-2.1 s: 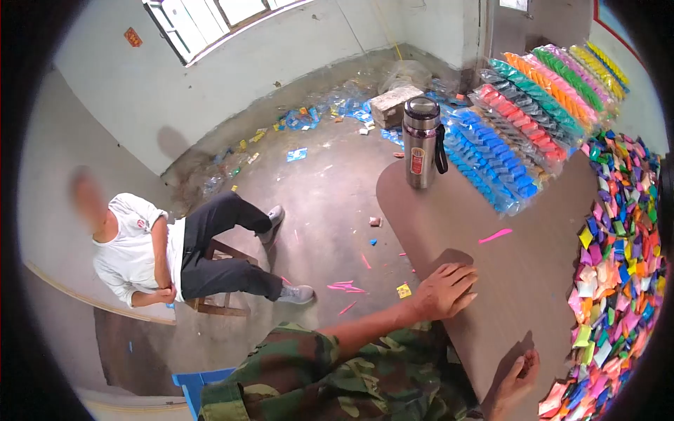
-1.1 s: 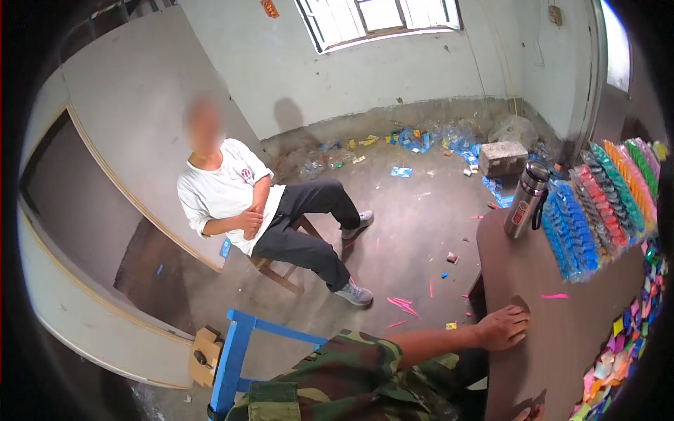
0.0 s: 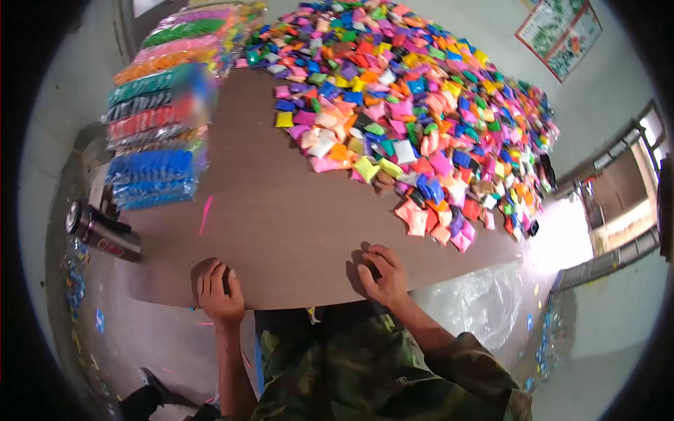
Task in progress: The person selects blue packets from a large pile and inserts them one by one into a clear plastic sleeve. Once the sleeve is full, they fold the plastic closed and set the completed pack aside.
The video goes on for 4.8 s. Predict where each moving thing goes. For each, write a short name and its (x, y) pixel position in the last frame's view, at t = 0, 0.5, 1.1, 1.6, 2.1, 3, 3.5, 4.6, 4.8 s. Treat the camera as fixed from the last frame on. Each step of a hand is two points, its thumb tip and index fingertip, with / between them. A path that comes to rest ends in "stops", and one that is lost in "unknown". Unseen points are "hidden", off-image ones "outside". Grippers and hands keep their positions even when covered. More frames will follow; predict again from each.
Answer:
blue packet: (434, 191) (434, 191) (434, 191) (434, 191) (429, 188) (356, 226) (324, 232) (348, 205) (348, 205)
left hand: (229, 275)/(223, 267) (229, 276)/(224, 266) (229, 275)/(225, 262) (228, 271)/(221, 262) (228, 273)/(221, 263) (303, 255)/(290, 239) (325, 236)/(317, 233) (378, 142)/(386, 132) (376, 126)/(378, 119)
right hand: (362, 267)/(367, 256) (364, 269)/(369, 257) (373, 270)/(376, 258) (379, 267)/(382, 255) (419, 192)/(442, 180) (366, 222)/(355, 220) (368, 246)/(369, 231) (356, 205)/(352, 201) (358, 203)/(354, 199)

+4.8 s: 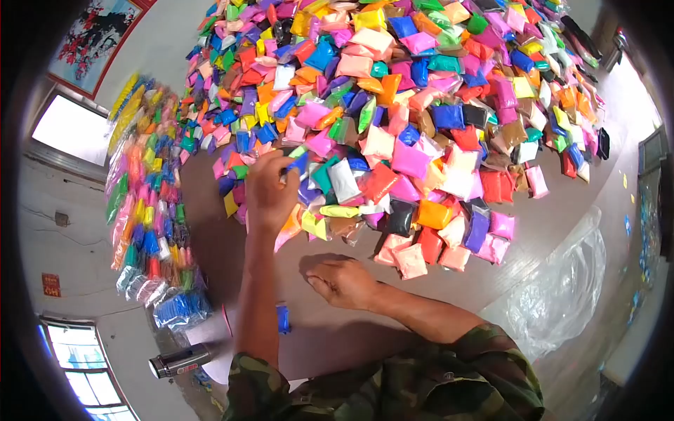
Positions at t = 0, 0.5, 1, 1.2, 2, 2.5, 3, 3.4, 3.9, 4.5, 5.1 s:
blue packet: (358, 164) (360, 165) (259, 233) (274, 267) (286, 295) stops
blue packet: (299, 163) (270, 206) (245, 248) (260, 278) (253, 281) stops
blue packet: hidden hidden hidden hidden hidden (415, 136) (415, 136) (415, 136) (399, 140) (355, 116) (279, 212)
blue packet: hidden hidden hidden hidden hidden (389, 123) (389, 123) (389, 123) (383, 124) (377, 125) (305, 193)
left hand: (289, 171)/(287, 159) (355, 168)/(353, 156) (253, 246)/(247, 238) (262, 277)/(256, 268) (278, 260)/(272, 248) (417, 172)/(415, 145) (365, 152)/(359, 129) (364, 145)/(367, 135) (406, 145)/(397, 134) (363, 111)/(348, 102) (284, 191)/(281, 186)

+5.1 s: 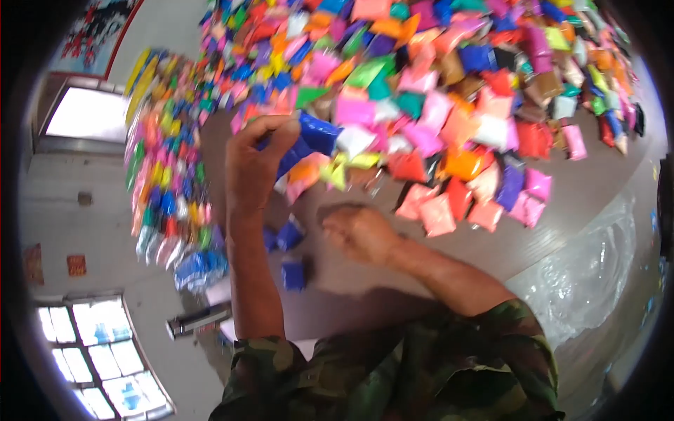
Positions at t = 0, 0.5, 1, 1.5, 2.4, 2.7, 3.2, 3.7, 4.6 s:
blue packet: (291, 157) (285, 236) (290, 231) stops
blue packet: (318, 134) (296, 246) (288, 242) stops
blue packet: (477, 58) (477, 58) (477, 58) (477, 58) (543, 63) (542, 63) (540, 65) (419, 232) (351, 267)
blue packet: hidden hidden hidden outside outside (501, 8) (523, 28) (353, 230) (320, 246)
left hand: (292, 130)/(292, 127) (284, 245)/(274, 232) (300, 286)/(285, 274) (293, 278)/(267, 264) (280, 278)/(270, 265) (280, 279)/(271, 267) (280, 277)/(271, 265) (281, 277)/(272, 268) (274, 277)/(269, 269)
right hand: (332, 235)/(329, 227) (331, 229)/(329, 223) (331, 234)/(327, 225) (433, 159)/(436, 153) (556, 58)/(548, 47) (512, 26)/(525, 28) (533, 45)/(545, 50) (393, 223)/(401, 196) (345, 268)/(346, 251)

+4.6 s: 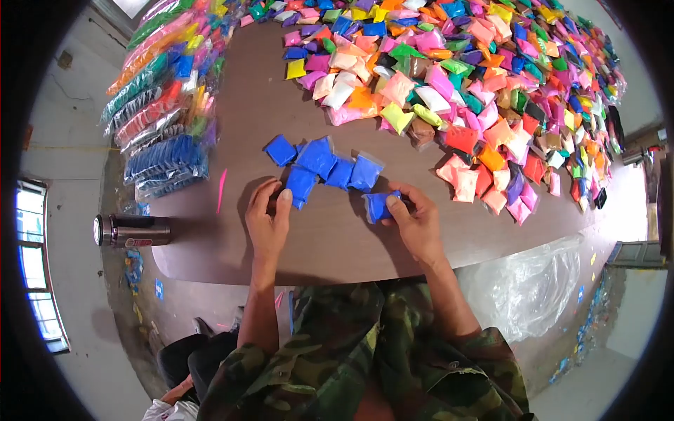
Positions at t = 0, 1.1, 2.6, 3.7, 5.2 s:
blue packet: (379, 206) (330, 213) stops
blue packet: (365, 172) (436, 163) (516, 117) hidden hidden
right hand: (387, 200)/(388, 186) (437, 176)/(447, 154) (426, 81)/(419, 67) (497, 123)/(499, 106) (507, 95)/(507, 73)

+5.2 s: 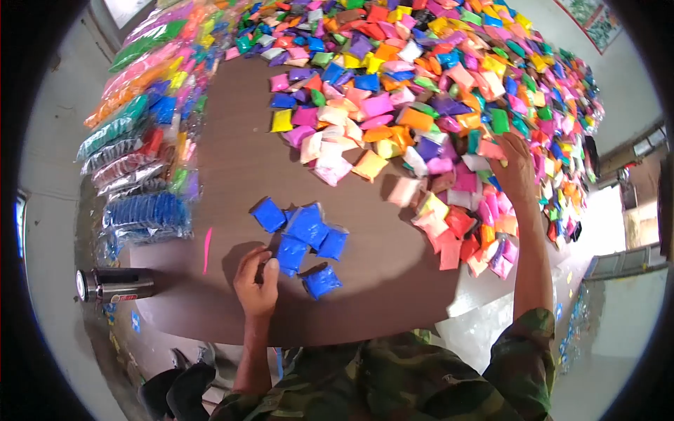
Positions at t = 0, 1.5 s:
right hand: (495, 157)/(497, 136) (513, 121)/(528, 101)

